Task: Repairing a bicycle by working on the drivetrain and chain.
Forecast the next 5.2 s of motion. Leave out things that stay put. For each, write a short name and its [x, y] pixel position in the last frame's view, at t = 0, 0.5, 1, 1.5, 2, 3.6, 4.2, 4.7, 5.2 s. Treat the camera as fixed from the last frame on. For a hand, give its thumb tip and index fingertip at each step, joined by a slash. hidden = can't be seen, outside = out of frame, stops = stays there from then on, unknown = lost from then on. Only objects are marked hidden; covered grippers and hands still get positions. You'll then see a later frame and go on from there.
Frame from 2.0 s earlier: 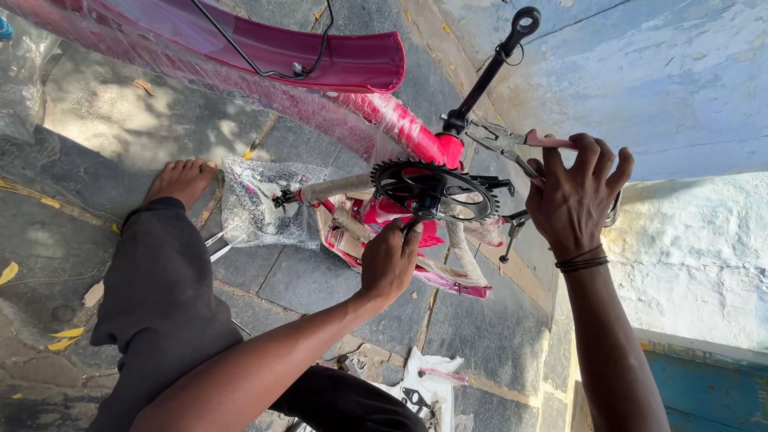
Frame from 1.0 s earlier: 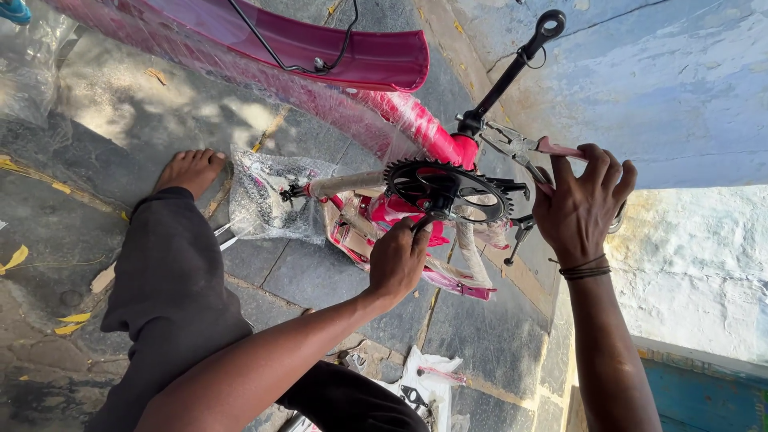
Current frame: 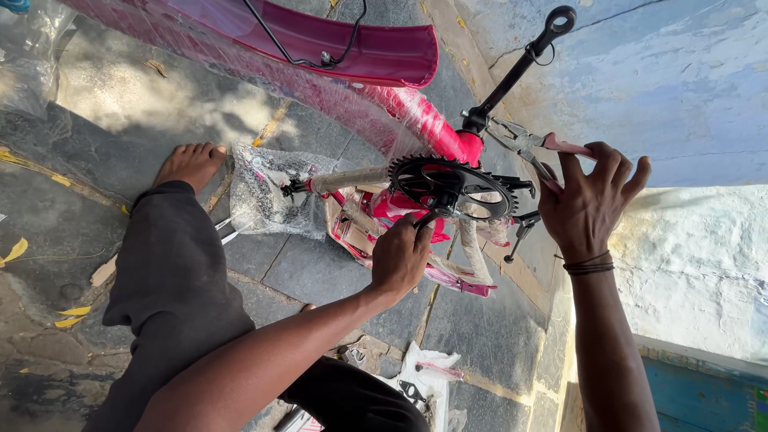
pink-handled pliers: [530, 146] [527, 159] [530, 154] [528, 157] [519, 161] hidden hidden hidden hidden
left hand: [431, 224]/[419, 236] [431, 226]/[420, 236] [431, 228]/[420, 238] [432, 228]/[420, 238] [428, 227]/[418, 234] [351, 313]/[357, 295] unknown
right hand: [547, 171]/[563, 160] [540, 186]/[543, 212] [541, 183]/[547, 166] [540, 181]/[548, 176] [535, 190]/[544, 218] [398, 411]/[401, 408] [397, 406]/[392, 390] [387, 379]/[386, 366] [398, 376]/[398, 378]

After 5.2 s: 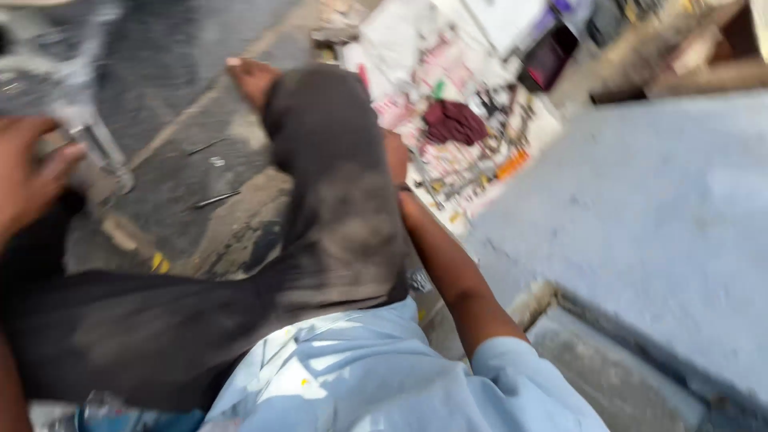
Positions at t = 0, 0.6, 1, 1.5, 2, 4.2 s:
pink-handled pliers: hidden [381, 128] [399, 116] [399, 116] hidden hidden
bicycle chain: [516, 7] [516, 7] [516, 7] outside hidden outside
left hand: [86, 160]/[84, 150] [203, 144]/[190, 121] [214, 173]/[207, 154] [287, 112]/[304, 109] outside unknown
right hand: [360, 141]/[368, 141] [387, 139]/[392, 147] [540, 6]/[548, 5] outside outside outside

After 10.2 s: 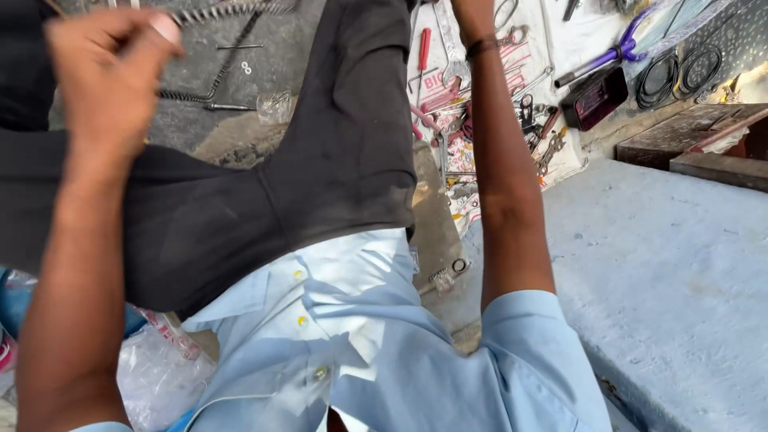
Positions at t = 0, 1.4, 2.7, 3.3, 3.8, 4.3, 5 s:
pink-handled pliers: [422, 121] [263, 131] [219, 107] [210, 107] [213, 113] [205, 99] [213, 97]
bicycle chain: [216, 17] [174, 100] [170, 126] [166, 124] [159, 124] [169, 126] [165, 126]
left hand: [170, 30]/[178, 34] [142, 83]/[142, 92] [134, 89]/[137, 97] [143, 92]/[139, 101] [138, 93]/[134, 97] [129, 89]/[134, 97] [128, 87]/[132, 98]

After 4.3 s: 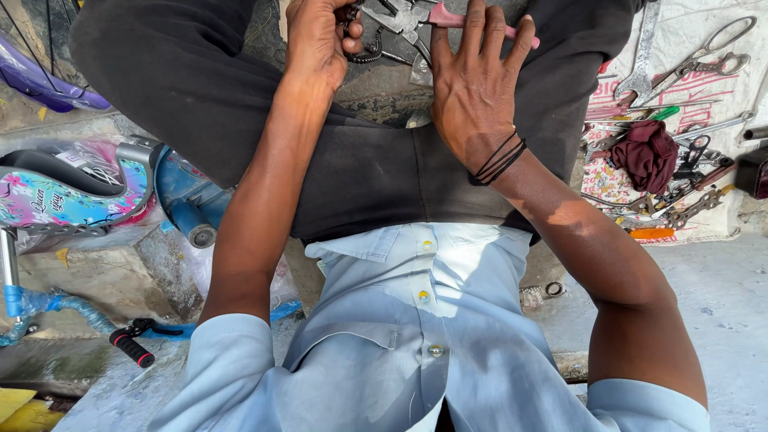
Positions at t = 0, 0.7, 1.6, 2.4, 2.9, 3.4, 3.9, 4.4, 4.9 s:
pink-handled pliers: [424, 22] [434, 22] [426, 23] [444, 29] [450, 37] outside outside outside [484, 74]
bicycle chain: [362, 38] [356, 38] [366, 43] [346, 16] [377, 24] outside outside outside outside
left hand: outside outside outside/[344, 2] outside/[353, 16] [357, 3]/[352, 17] unknown
right hand: [457, 72]/[451, 19] [464, 78]/[463, 42] [463, 74]/[461, 19] [496, 63]/[502, 32] [516, 58]/[528, 41] outside outside outside outside

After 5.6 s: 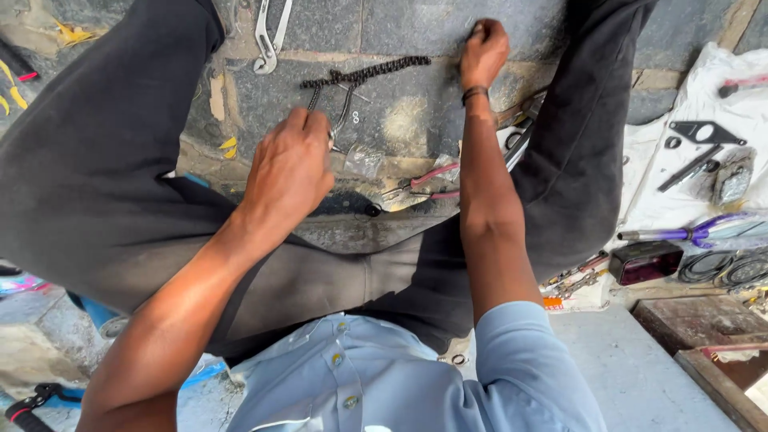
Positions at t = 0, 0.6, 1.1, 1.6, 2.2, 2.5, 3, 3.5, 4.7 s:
bicycle chain: [358, 76] [346, 154] [361, 129] [360, 123] [362, 106] [385, 121] [405, 115] [417, 112] [363, 77]
left hand: [313, 154]/[315, 136] [328, 176]/[340, 155] [357, 139]/[355, 122] [352, 129]/[353, 117] [349, 120]/[350, 103] [371, 127]/[368, 114] unknown
right hand: [478, 27]/[476, 26] [384, 178]/[394, 170] [362, 146]/[375, 142] [362, 132]/[371, 126] [384, 119]/[387, 107] [402, 130]/[415, 121] unknown

